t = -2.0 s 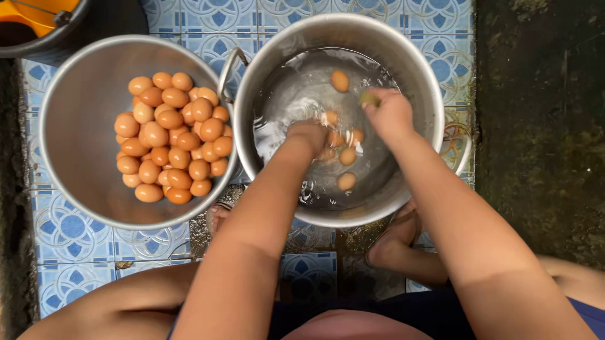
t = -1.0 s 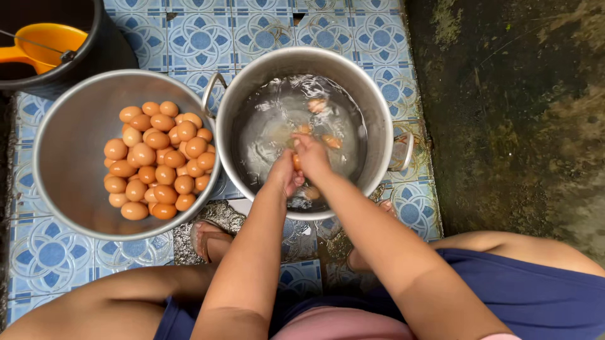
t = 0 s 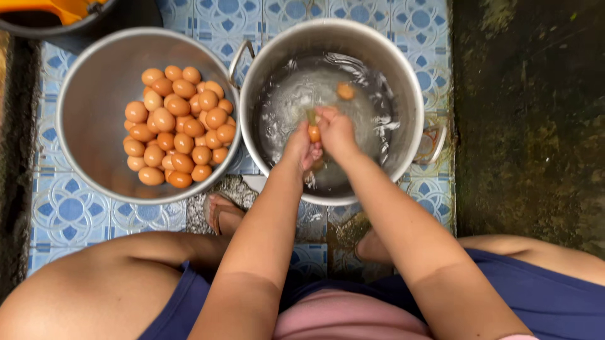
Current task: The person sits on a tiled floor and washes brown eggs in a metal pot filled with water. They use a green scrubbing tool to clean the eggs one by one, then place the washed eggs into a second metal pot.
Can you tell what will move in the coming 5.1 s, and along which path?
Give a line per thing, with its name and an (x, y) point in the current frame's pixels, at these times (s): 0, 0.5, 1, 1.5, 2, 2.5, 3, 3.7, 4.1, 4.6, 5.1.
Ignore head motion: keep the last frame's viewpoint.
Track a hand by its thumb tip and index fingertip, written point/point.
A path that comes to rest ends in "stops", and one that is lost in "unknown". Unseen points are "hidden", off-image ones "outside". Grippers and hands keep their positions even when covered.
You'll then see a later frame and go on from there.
green scrubbing pad: (311, 116) (344, 146) (300, 119) (337, 150) (302, 119) (303, 121) (304, 124) (330, 176) (316, 126) (331, 153) (284, 176)
brown egg: (314, 133) (308, 128) (309, 128) (310, 129) (308, 134) (303, 129) (305, 129) (307, 129) (315, 139) (309, 125) (131, 99)
left hand: (308, 118)/(316, 130) (296, 117)/(310, 122) (302, 117)/(312, 123) (300, 112)/(312, 119) (305, 116)/(307, 123) (292, 115)/(295, 124) (299, 118)/(308, 123) (297, 123)/(308, 132) (311, 121)/(318, 128) (302, 110)/(308, 110) (142, 98)/(126, 97)
right hand: (318, 119)/(314, 111) (352, 139)/(347, 137) (307, 134)/(303, 121) (342, 156)/(344, 157) (306, 131)/(304, 125) (344, 175)/(348, 177) (306, 150)/(302, 139) (333, 180)/(335, 181) (324, 134)/(317, 133) (335, 146)/(333, 148) (292, 183)/(292, 183)

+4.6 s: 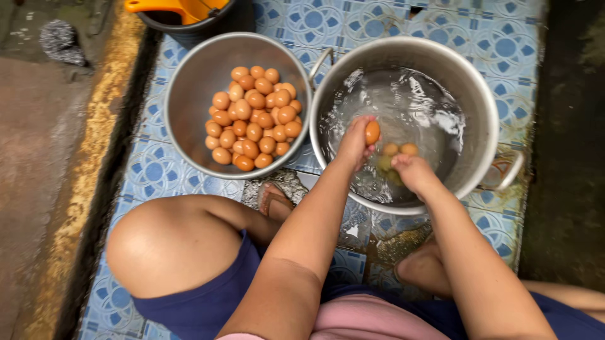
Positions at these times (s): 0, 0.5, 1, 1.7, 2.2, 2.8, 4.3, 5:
green scrubbing pad: (387, 165) (339, 176) (343, 172) (381, 173) (408, 173) (425, 140) (393, 146) (366, 131)
brown egg: (372, 132) (223, 89) (222, 117) (220, 125) stops
brown egg: hidden hidden hidden hidden hidden (373, 132) (368, 141) (362, 147)
left hand: (368, 117)/(373, 118) (232, 89)/(219, 87) (238, 124)/(221, 119) (392, 145)/(385, 132) (390, 161)/(388, 155) (376, 116)/(380, 126) (367, 125)/(372, 135) (362, 129)/(368, 139)
right hand: (392, 159)/(389, 161) (346, 182)/(345, 184) (349, 178)/(348, 181) (402, 175)/(404, 181) (412, 181)/(415, 185) (422, 133)/(423, 134) (396, 149)/(394, 152) (368, 145)/(365, 131)

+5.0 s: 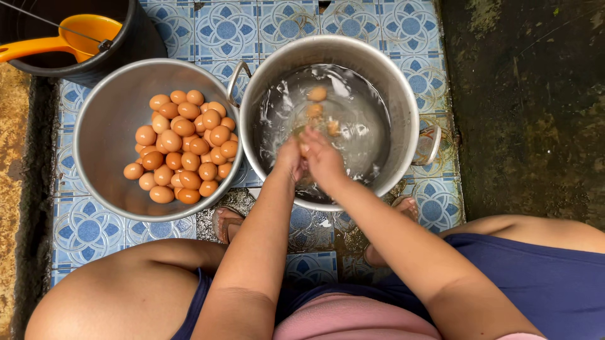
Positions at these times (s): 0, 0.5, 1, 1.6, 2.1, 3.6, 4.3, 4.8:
green scrubbing pad: (301, 134) (335, 171) (297, 135) (323, 145) (297, 133) (323, 135) (298, 139) (297, 150)
left hand: (299, 131)/(307, 139) (300, 126)/(303, 133) (296, 134)/(303, 136) (293, 132)/(304, 139) (301, 136)/(308, 139) (300, 132)/(312, 137) (291, 124)/(298, 132) (285, 127)/(295, 139)
right hand: (306, 147)/(299, 135) (328, 159)/(329, 160) (304, 151)/(296, 140) (326, 134)/(329, 131) (309, 142)/(303, 132) (327, 134)/(326, 134) (299, 152)/(296, 148) (301, 159)/(297, 153)

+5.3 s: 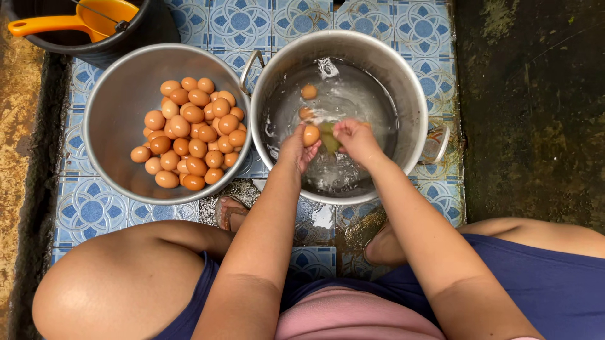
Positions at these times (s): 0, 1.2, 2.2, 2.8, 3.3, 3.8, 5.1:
green scrubbing pad: (328, 137) (300, 175) (302, 170) (354, 161) (355, 161) (347, 134) (332, 120)
brown egg: (311, 135) (206, 121) hidden (199, 147) stops
left hand: (304, 122)/(303, 133) (197, 111)/(198, 114) (188, 116)/(171, 112) (322, 145)/(317, 145) (324, 143)/(310, 139) (316, 124)/(324, 128) (312, 123)/(325, 133)
right hand: (335, 134)/(334, 130) (309, 180)/(306, 179) (308, 177)/(306, 176) (361, 172)/(362, 172) (362, 168)/(361, 170) (352, 143)/(354, 140) (334, 132)/(332, 127)

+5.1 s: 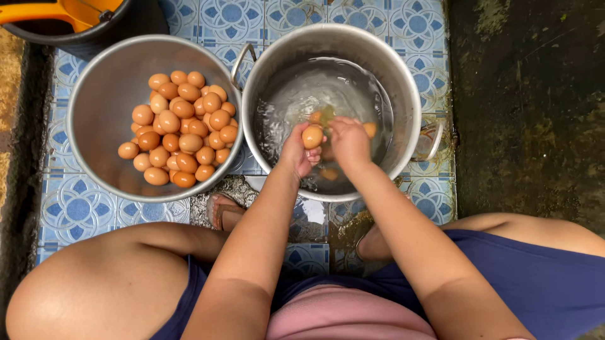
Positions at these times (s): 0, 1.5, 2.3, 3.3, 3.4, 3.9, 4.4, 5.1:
green scrubbing pad: (328, 116) (344, 131) (334, 164) (312, 131) (309, 127) (325, 161) (306, 130) (323, 120)
left hand: (307, 119)/(321, 129) (303, 122)/(308, 127) (304, 121)/(307, 131) (309, 126)/(314, 134) (313, 127)/(317, 135) (301, 119)/(306, 126) (298, 118)/(311, 127) (303, 119)/(313, 130)
right hand: (330, 128)/(328, 123) (346, 141)/(346, 131) (337, 164)/(340, 161) (316, 145)/(305, 134) (324, 137)/(314, 128) (333, 151)/(325, 149) (316, 149)/(304, 137) (331, 121)/(326, 112)

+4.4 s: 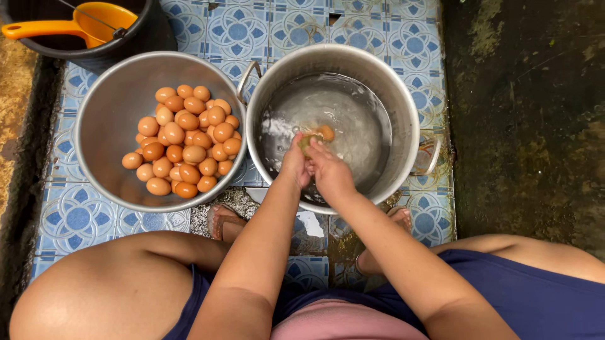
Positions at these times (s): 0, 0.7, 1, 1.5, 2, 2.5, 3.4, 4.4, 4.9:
green scrubbing pad: (307, 143) (324, 133) (307, 145) (340, 161) (325, 167) (320, 167) (316, 170) (284, 187) (285, 184)
brown egg: (311, 146) (312, 147) (310, 148) (308, 148) (303, 146) (304, 151) (302, 144) (164, 159) (163, 163)
left hand: (300, 130)/(312, 140) (304, 132)/(314, 142) (301, 136)/(309, 142) (300, 135)/(313, 142) (290, 133)/(306, 139) (297, 137)/(300, 147) (292, 135)/(296, 138) (171, 156)/(152, 160) (230, 96)/(227, 92)
right hand: (317, 161)/(306, 149) (332, 134)/(327, 125) (315, 163)/(304, 153) (348, 151)/(340, 147) (334, 164)/(326, 162) (330, 161)/(321, 160) (326, 172)/(320, 172) (291, 192)/(280, 186) (294, 187)/(284, 183)

